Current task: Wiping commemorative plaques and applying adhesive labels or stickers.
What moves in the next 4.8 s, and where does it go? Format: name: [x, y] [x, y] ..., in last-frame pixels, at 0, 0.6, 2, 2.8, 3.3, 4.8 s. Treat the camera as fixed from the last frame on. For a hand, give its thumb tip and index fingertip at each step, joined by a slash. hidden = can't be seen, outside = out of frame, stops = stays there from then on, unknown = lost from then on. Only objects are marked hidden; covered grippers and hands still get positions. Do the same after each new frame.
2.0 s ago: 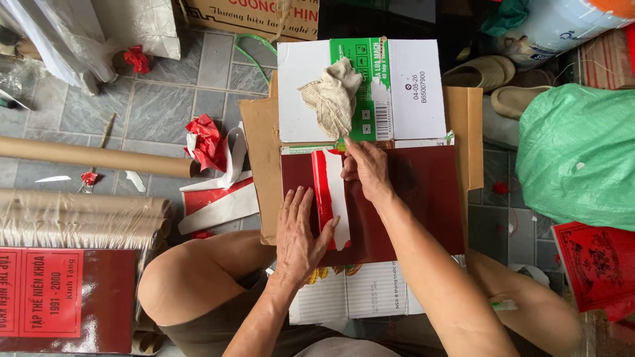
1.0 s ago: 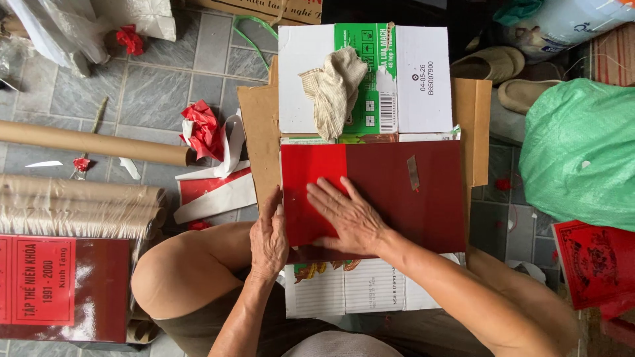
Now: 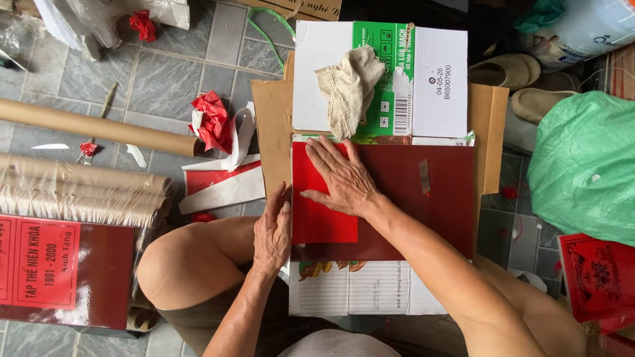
white backing paper strip: hidden hidden hidden [298, 163] [294, 202] [258, 350]
left hand: [285, 203]/[282, 181] [285, 203]/[283, 182] [298, 155]/[301, 147] [291, 168]/[285, 170] [293, 223]/[290, 218] [282, 213]/[285, 184]
right hand: [306, 201]/[312, 148] [314, 295]/[312, 242] [334, 256]/[347, 220] [335, 256]/[347, 220] [320, 242]/[324, 211] outside/[290, 303]

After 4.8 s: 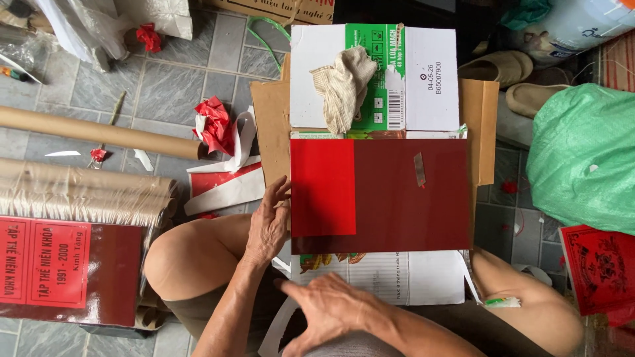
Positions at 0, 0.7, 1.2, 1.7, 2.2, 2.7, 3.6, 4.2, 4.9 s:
dark red glossy plaque: [380, 195] [380, 195] [380, 195] [380, 195] [380, 187] [388, 184] stops
small metal blade: [420, 170] [420, 170] [420, 170] [420, 170] [420, 170] [416, 156] [396, 226] [400, 226] [407, 197]
left hand: [282, 204]/[284, 177] [276, 231]/[278, 217] [287, 263]/[293, 246] [288, 267]/[294, 247] [296, 265]/[303, 250] [277, 286]/[276, 265] [217, 350]/[207, 329] [351, 269]/[331, 212] [296, 242]/[286, 237]
right hand: [297, 356]/[292, 292] [301, 258]/[296, 203] [288, 182]/[292, 136] [283, 228]/[291, 178] [385, 186]/[405, 164] [413, 159]/[422, 155] [394, 225]/[399, 223] [397, 226]/[396, 221] [371, 193]/[405, 162]

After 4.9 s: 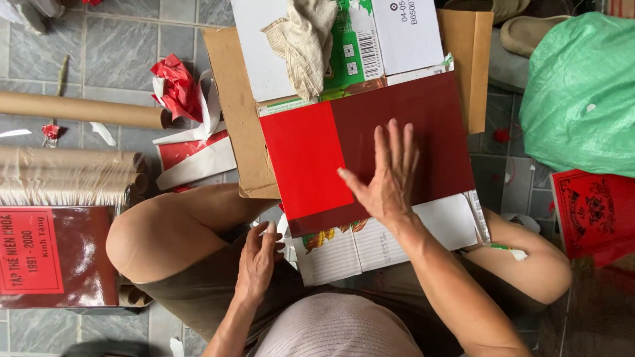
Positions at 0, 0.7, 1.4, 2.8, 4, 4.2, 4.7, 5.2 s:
dark red glossy plaque: [368, 153] [357, 147] [361, 155] [357, 157] [359, 144] stops
small metal blade: [384, 166] [388, 133] [388, 133] [388, 137] [352, 205] [350, 205] [350, 204] [355, 193]
left hand: [272, 229]/[264, 223] [279, 209]/[293, 224] [285, 220]/[296, 231] [296, 259]/[286, 261] [327, 233]/[328, 207] [327, 231]/[327, 204] [338, 221]/[339, 195] [314, 180]/[311, 171]
right hand: [346, 167]/[378, 128] [330, 194]/[365, 157] [311, 155]/[352, 118] [391, 146]/[402, 139] [351, 207]/[349, 210] [350, 207]/[349, 210] [350, 206]/[347, 210] [353, 194]/[349, 203]

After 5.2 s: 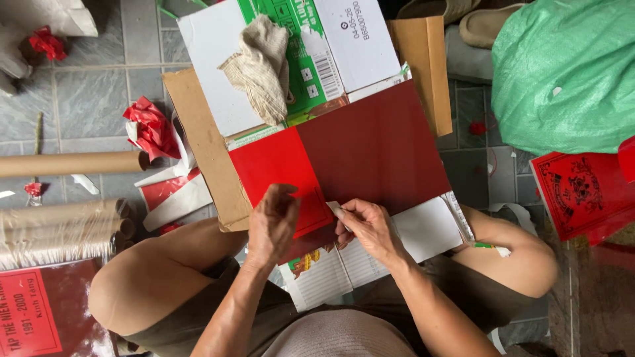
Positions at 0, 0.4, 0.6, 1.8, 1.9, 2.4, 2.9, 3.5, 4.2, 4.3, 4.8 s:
small metal blade: [338, 211] [362, 197] [362, 194] [334, 214] [333, 216] [327, 225] [334, 224] hidden hidden hidden [330, 210]
thin red vinyl strip: [310, 210] [189, 161] [171, 170] [178, 268] [163, 270] [171, 284] hidden hidden hidden hidden hidden
left hand: [297, 202]/[293, 193] [155, 130]/[146, 106] [114, 151]/[99, 138] [187, 296]/[152, 288] [164, 295]/[154, 290] [182, 315]/[171, 306] [276, 267]/[263, 279] [279, 259]/[269, 237] [266, 264]/[266, 251] [274, 261]/[272, 259] [287, 242]/[289, 250]
right hand: [337, 212]/[335, 221] [363, 198]/[359, 205] [362, 194]/[359, 200] [337, 215]/[334, 217] [336, 218]/[332, 219] [330, 228]/[327, 229] [334, 229]/[332, 230] [313, 240]/[317, 236] [314, 241]/[317, 236] [316, 238]/[319, 233] [331, 210]/[328, 214]

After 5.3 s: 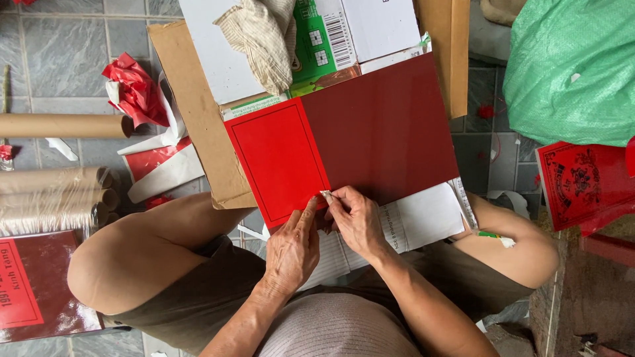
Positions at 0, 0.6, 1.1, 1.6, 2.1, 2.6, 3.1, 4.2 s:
small metal blade: [328, 198] [322, 221] [328, 196] [326, 194] [325, 186] [328, 190] [325, 186] [333, 206]
left hand: [311, 228]/[311, 196] [313, 235]/[309, 212] [301, 225]/[302, 214] [307, 219]/[309, 191] [303, 205]/[308, 179] [299, 219]/[296, 207] [306, 209]/[307, 186] [293, 237]/[292, 233]
right hand: [329, 198]/[329, 202] [328, 216]/[322, 221] [327, 195]/[325, 198] [326, 193]/[326, 196] [329, 186]/[321, 191] [329, 190]/[326, 195] [325, 185]/[326, 189] [332, 207]/[329, 210]

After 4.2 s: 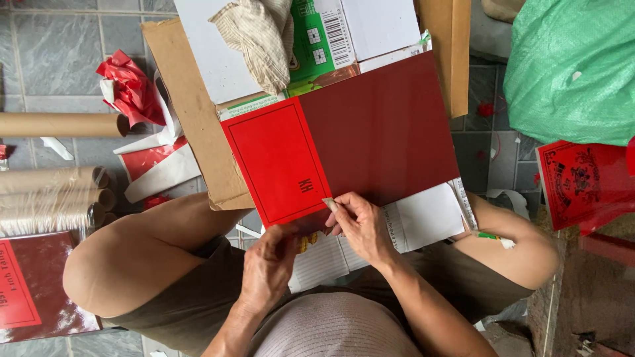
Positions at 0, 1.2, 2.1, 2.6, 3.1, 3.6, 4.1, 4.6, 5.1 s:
left hand: [291, 236]/[289, 233] [308, 220]/[309, 213] [310, 215]/[300, 220] [310, 215]/[305, 212] [316, 208]/[307, 200] [317, 205]/[310, 191] [313, 204]/[312, 183] [314, 207]/[314, 190] [299, 210]/[298, 198]

